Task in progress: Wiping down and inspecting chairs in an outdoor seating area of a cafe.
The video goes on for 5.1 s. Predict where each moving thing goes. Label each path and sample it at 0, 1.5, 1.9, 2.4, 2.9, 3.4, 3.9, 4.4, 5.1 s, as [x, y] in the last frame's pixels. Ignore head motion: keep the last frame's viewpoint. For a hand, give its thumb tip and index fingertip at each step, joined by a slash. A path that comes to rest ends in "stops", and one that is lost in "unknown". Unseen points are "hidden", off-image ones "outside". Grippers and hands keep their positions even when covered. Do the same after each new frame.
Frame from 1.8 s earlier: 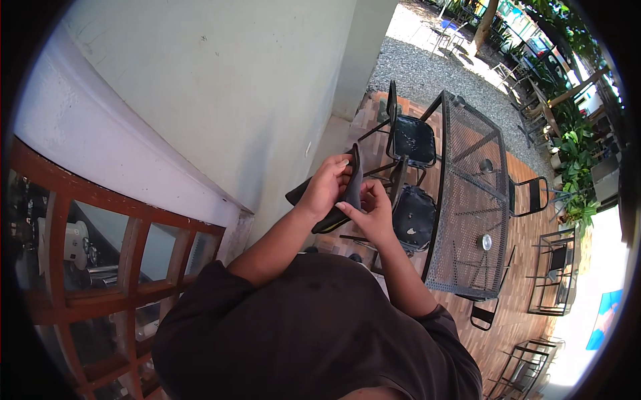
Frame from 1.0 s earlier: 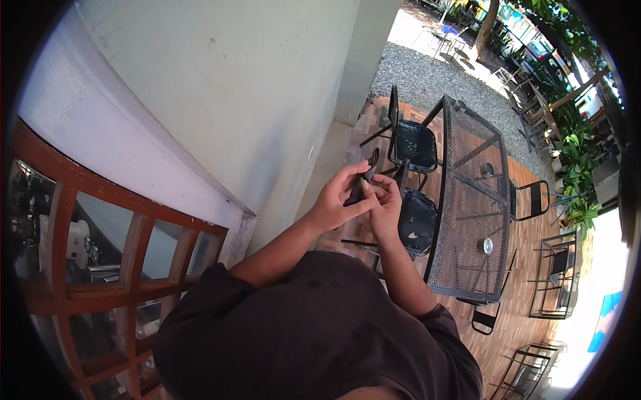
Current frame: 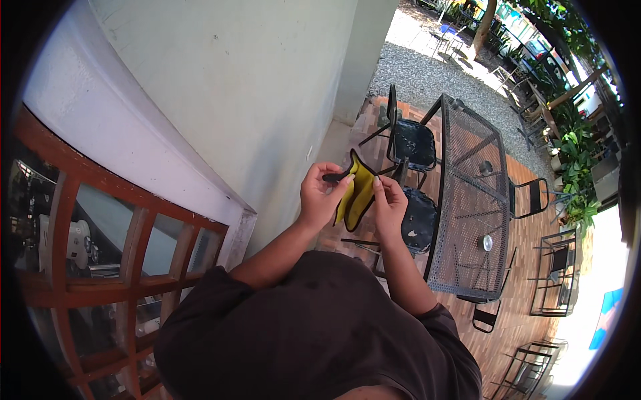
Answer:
gray and yellow cleaning cloth: [355, 190] [372, 178] [375, 170] [368, 175] [363, 186] [358, 187] [351, 197] [360, 198] [351, 172]
left hand: [347, 177]/[339, 168] [318, 152]/[315, 141] [317, 146]/[315, 140] [314, 151]/[309, 150] [321, 166]/[317, 161] [317, 162]/[306, 160] [328, 174]/[324, 168] [353, 187]/[351, 183] [357, 175]/[359, 159]
right hand: [377, 181]/[374, 178] [431, 167]/[432, 162] [439, 169]/[438, 164] [430, 178]/[433, 176] [421, 183]/[424, 181] [402, 187]/[414, 200] [380, 202]/[382, 202] [364, 195]/[367, 197] [378, 182]/[365, 169]

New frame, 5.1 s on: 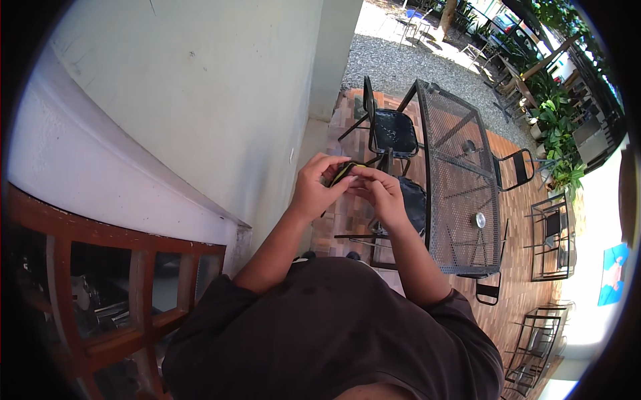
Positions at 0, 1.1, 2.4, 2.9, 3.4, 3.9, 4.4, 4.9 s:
gray and yellow cleaning cloth: [340, 174] [335, 174] [350, 169] [331, 190] [345, 197] [341, 195] [369, 170] [368, 174]
left hand: [348, 176]/[347, 159] [321, 155]/[324, 145] [330, 148]/[321, 143] [342, 171]/[331, 158] [341, 185]/[335, 168] [338, 187]/[332, 170] [323, 188]/[323, 178] [317, 178]/[316, 172]
right hand: [369, 179]/[354, 168] [380, 170]/[385, 159] [389, 149]/[380, 148] [358, 171]/[353, 158] [356, 179]/[353, 168] [362, 168]/[362, 163] [419, 135]/[415, 132] [415, 143]/[417, 137]

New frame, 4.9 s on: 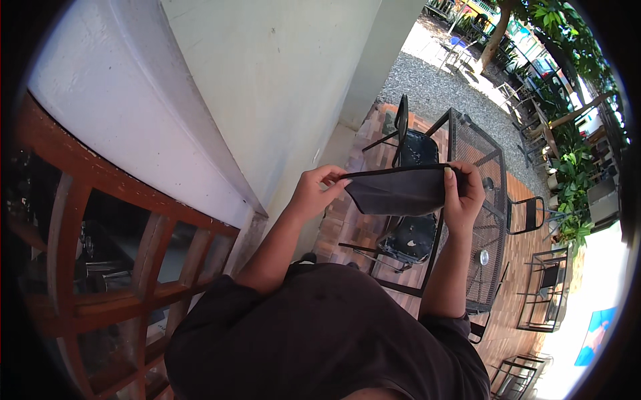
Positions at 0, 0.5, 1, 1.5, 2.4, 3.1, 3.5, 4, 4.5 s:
gray and yellow cleaning cloth: [398, 190] [395, 184] [381, 182] [372, 206] [363, 206] [372, 195] [373, 190] [386, 192] [364, 199]
left hand: [346, 183]/[346, 177] [341, 174]/[340, 169] [333, 165]/[330, 163] [335, 177]/[334, 180] [349, 188]/[347, 187] [366, 195]/[367, 185] [370, 198]/[371, 183] [376, 198]/[384, 187] [362, 185]/[369, 176]
right hand: [448, 171]/[451, 166] [445, 171]/[451, 166] [434, 186]/[437, 180] [422, 194]/[426, 195] [387, 200]/[391, 202] [379, 200]/[379, 194] [385, 200]/[371, 195] [398, 207]/[405, 197] [386, 216]/[393, 209]

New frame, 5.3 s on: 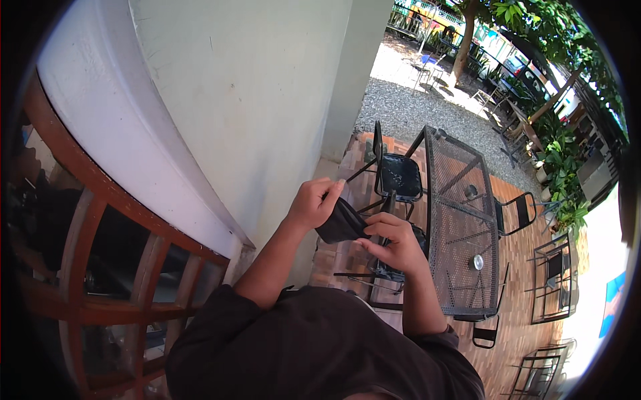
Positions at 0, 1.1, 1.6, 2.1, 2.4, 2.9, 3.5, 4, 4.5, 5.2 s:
gray and yellow cleaning cloth: [342, 222] [330, 233] [338, 232] [346, 196] [352, 197] [347, 229] [354, 215] [354, 221] [352, 229] [355, 224]
left hand: [338, 184]/[330, 193] [331, 183]/[319, 204] [325, 180]/[325, 208] [303, 169]/[325, 186] [318, 187]/[339, 187] [345, 206]/[342, 206] [332, 203]/[331, 188] [331, 201]/[326, 194] [335, 209]/[332, 202] [339, 209]/[345, 199]
right hand: [361, 246]/[369, 234] [341, 257]/[349, 248] [339, 241]/[338, 222] [378, 187]/[362, 177] [386, 194]/[365, 181] [364, 220]/[360, 215] [374, 210]/[377, 204] [376, 215]/[377, 210] [376, 228]/[374, 223] [382, 231]/[388, 215]

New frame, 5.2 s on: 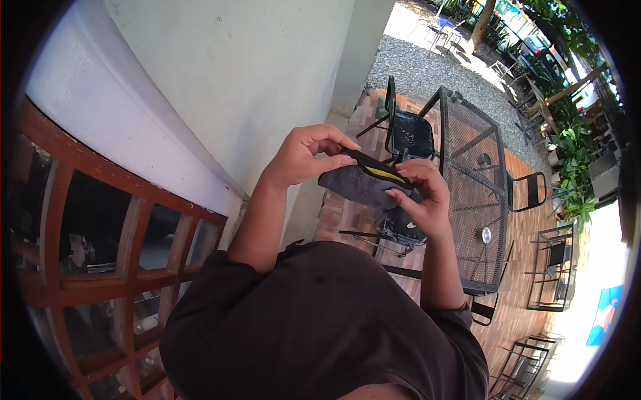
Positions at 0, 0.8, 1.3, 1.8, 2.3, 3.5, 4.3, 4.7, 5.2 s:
gray and yellow cleaning cloth: [364, 181] [356, 185] [360, 190] [361, 190] [364, 187] [363, 199] [372, 190] [364, 196] [360, 185]
left hand: [346, 162]/[353, 151] [344, 163]/[347, 151] [351, 170]/[356, 159] [349, 166]/[351, 158] [345, 171]/[349, 159] [363, 178]/[368, 177] [356, 163]/[351, 172] [360, 166]/[357, 169] [350, 161]/[345, 159]
right hand: [394, 190]/[401, 173] [381, 206]/[390, 188] [378, 206]/[387, 199] [391, 202]/[395, 203] [391, 203]/[397, 196] [389, 203]/[381, 188] [396, 181]/[394, 181] [381, 184]/[369, 185] [376, 184]/[374, 183]

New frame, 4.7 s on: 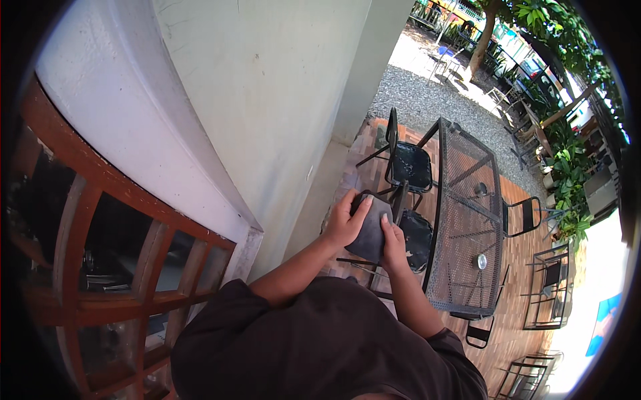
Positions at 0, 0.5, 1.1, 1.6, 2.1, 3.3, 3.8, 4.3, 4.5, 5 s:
gray and yellow cleaning cloth: [370, 228] [366, 217] [371, 218] [416, 219] [426, 251] [468, 262] [474, 268] [464, 271] [462, 268] [468, 275]
left hand: [368, 200]/[363, 203] [358, 195]/[353, 193] [369, 220]/[373, 203] [388, 233]/[407, 231] [414, 259]/[432, 254] [460, 268]/[455, 262] [473, 274]/[467, 263] [460, 262]/[455, 258] [462, 259]/[457, 256] [401, 213]/[393, 202]
right hand: [386, 216]/[373, 217] [381, 217]/[379, 216] [384, 222]/[390, 213] [425, 225]/[435, 218] [434, 245]/[420, 252] [469, 272]/[464, 271] [473, 276]/[468, 274] [467, 280]/[462, 277] [465, 275]/[459, 274] [473, 280]/[470, 275]

